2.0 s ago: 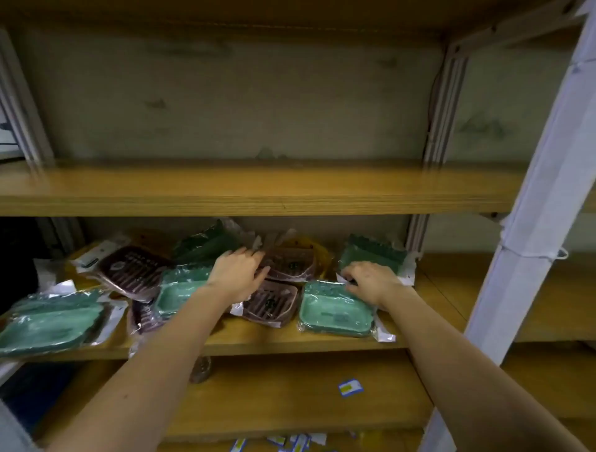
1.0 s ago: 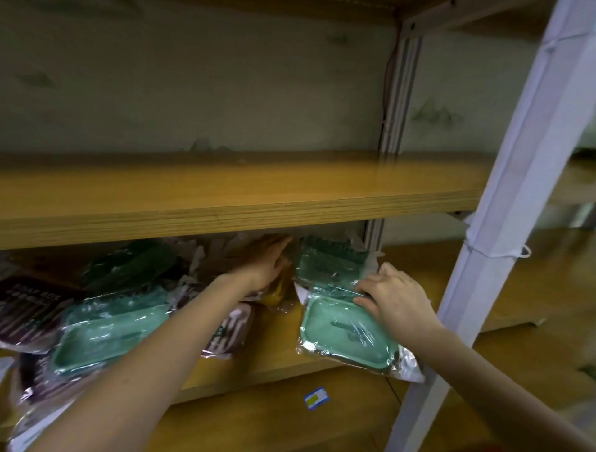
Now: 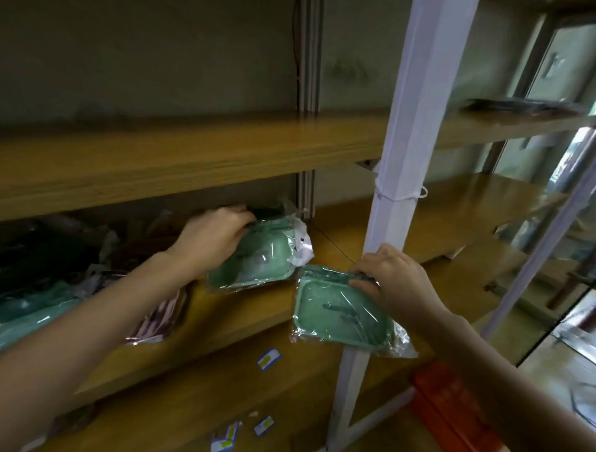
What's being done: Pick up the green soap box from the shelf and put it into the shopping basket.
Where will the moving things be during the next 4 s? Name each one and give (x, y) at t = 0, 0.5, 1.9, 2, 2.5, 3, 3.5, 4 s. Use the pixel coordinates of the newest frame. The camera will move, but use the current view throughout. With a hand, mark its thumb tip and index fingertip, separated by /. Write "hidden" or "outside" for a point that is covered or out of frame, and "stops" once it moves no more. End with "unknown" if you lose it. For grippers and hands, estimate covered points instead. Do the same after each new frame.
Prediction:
green soap box: (341, 312) (501, 366) (582, 332) (576, 332) (529, 356) (488, 382) (473, 395) (438, 408)
green soap box: (255, 254) (413, 353) (548, 341) (544, 340) (495, 366) (452, 393) (448, 401) hidden
left hand: (250, 225)/(260, 214) (375, 304)/(378, 292) (521, 327)/(513, 325) (518, 326)/(510, 325) (477, 355)/(471, 350) (437, 385)/(435, 380) (431, 389)/(429, 382) (434, 378)/(430, 376)
right hand: (347, 269)/(344, 267) (504, 325)/(492, 316) (593, 311)/(588, 311) (584, 312)/(580, 311) (536, 342)/(533, 338) (493, 372)/(492, 370) (477, 384)/(475, 382) (443, 392)/(436, 393)

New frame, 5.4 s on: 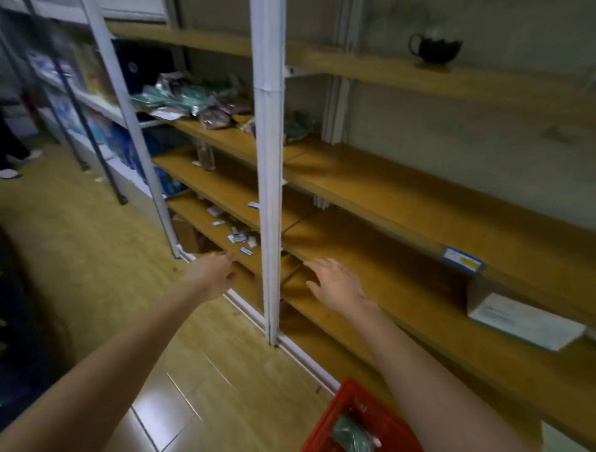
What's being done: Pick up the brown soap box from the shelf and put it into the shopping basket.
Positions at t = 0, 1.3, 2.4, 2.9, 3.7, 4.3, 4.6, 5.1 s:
light brown soap box: hidden (213, 88) (225, 97) (239, 105) (232, 139) (223, 190) (238, 246) (344, 373)
dark brown soap box: hidden (271, 134) (271, 134) (267, 133) (260, 130) (217, 141) (227, 183) (316, 277)
left hand: (236, 269)/(236, 254) (178, 100)/(182, 95) (213, 76)/(221, 77) (241, 99)/(248, 102) (252, 129)/(271, 114) (224, 127)/(237, 121) (237, 167)/(247, 167) (319, 253)/(332, 247)
right hand: (306, 276)/(303, 254) (215, 104)/(222, 97) (243, 100)/(238, 105) (253, 101)/(252, 109) (240, 135)/(246, 146) (237, 185)/(243, 200) (252, 248)/(262, 264) (377, 394)/(389, 415)

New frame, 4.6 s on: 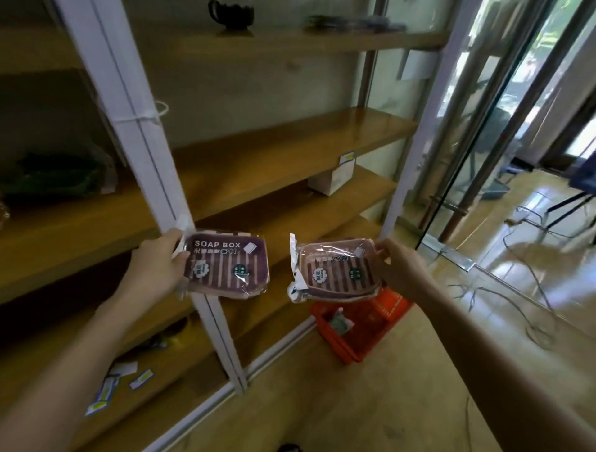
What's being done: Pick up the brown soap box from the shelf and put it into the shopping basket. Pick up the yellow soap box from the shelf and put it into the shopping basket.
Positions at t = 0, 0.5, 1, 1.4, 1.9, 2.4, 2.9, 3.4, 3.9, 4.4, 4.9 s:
light brown soap box: (338, 269) (417, 239) (436, 229) (414, 240) (379, 285) (365, 301) (374, 294) hidden hidden hidden hidden
dark brown soap box: (226, 264) (342, 236) (370, 238) (373, 241) (354, 281) (354, 303) (364, 308) stops
left hand: (189, 247)/(188, 238) (321, 225)/(314, 215) (357, 228)/(348, 221) (367, 233)/(356, 227) (347, 274)/(343, 272) (348, 295)/(347, 292) (359, 295)/(358, 292) (361, 289)/(359, 286) (354, 274)/(353, 276) (360, 253)/(350, 254) (258, 316)/(248, 327)
right hand: (367, 244)/(368, 249) (437, 221)/(438, 225) (450, 212)/(448, 215) (425, 226)/(426, 233) (391, 283)/(394, 287) (371, 306)/(369, 306) (381, 296)/(376, 296) (385, 287)/(378, 285) (383, 263)/(375, 263) (381, 219)/(367, 221) (288, 250)/(265, 253)

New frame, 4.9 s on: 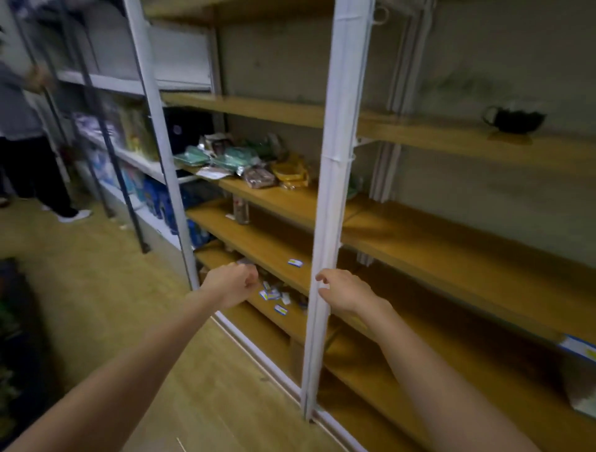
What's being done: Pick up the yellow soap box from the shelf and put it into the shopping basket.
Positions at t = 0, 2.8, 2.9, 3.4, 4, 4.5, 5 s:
yellow duck soap box: (291, 172) (292, 187) (287, 192) (304, 277) outside outside outside
yellow duck soap box: hidden (283, 163) (277, 166) (280, 225) (387, 335) (459, 408) outside
left hand: (258, 279)/(255, 281) (290, 149)/(295, 151) (286, 152)/(290, 154) (293, 213)/(293, 213) (411, 323)/(412, 322) (476, 388)/(476, 389) (456, 435)/(449, 433)
right hand: (319, 285)/(315, 275) (307, 169)/(311, 172) (304, 173)/(307, 175) (331, 256)/(336, 260) outside outside outside

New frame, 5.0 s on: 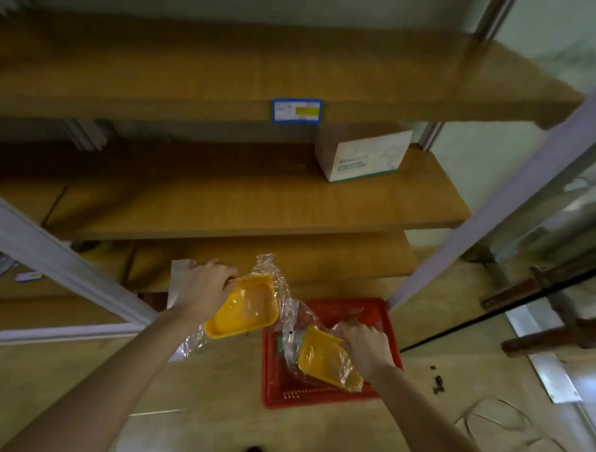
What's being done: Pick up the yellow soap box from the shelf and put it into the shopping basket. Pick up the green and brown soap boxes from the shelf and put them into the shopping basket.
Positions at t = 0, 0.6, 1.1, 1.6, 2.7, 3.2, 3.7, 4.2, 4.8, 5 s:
yellow duck soap box: (331, 360) (303, 368) (300, 375) hidden hidden hidden hidden hidden hidden hidden
yellow duck soap box: (242, 306) (254, 326) (273, 354) (300, 375) hidden hidden hidden hidden hidden hidden
left hand: (240, 275)/(238, 275) (248, 312)/(247, 311) (274, 337)/(273, 334) (300, 356)/(302, 355) (150, 326)/(155, 331) outside unknown
right hand: (336, 332)/(333, 330) (311, 357)/(305, 353) (314, 362)/(307, 354) (338, 352)/(329, 347) (253, 299)/(244, 290) outside outside outside outside outside

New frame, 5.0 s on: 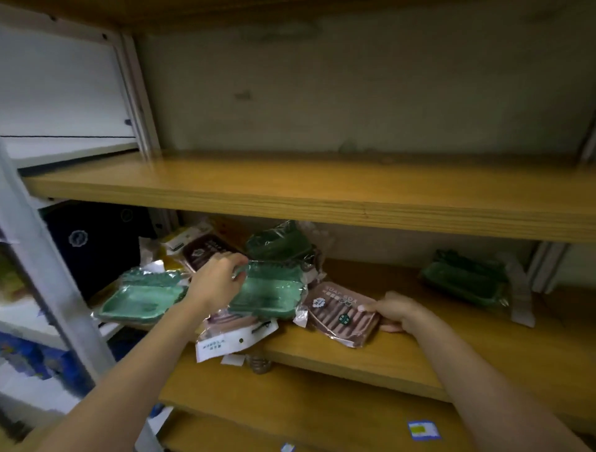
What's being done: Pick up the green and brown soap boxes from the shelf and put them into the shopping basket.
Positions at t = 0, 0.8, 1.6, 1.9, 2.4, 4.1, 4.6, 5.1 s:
green soap box: (266, 289) (305, 288) outside outside outside outside outside outside
light brown soap box: (342, 313) (449, 346) hidden hidden hidden outside outside outside
left hand: (245, 267)/(248, 254) (295, 258)/(297, 248) outside outside outside outside outside outside
right hand: (362, 305)/(372, 300) (490, 344)/(496, 342) unknown

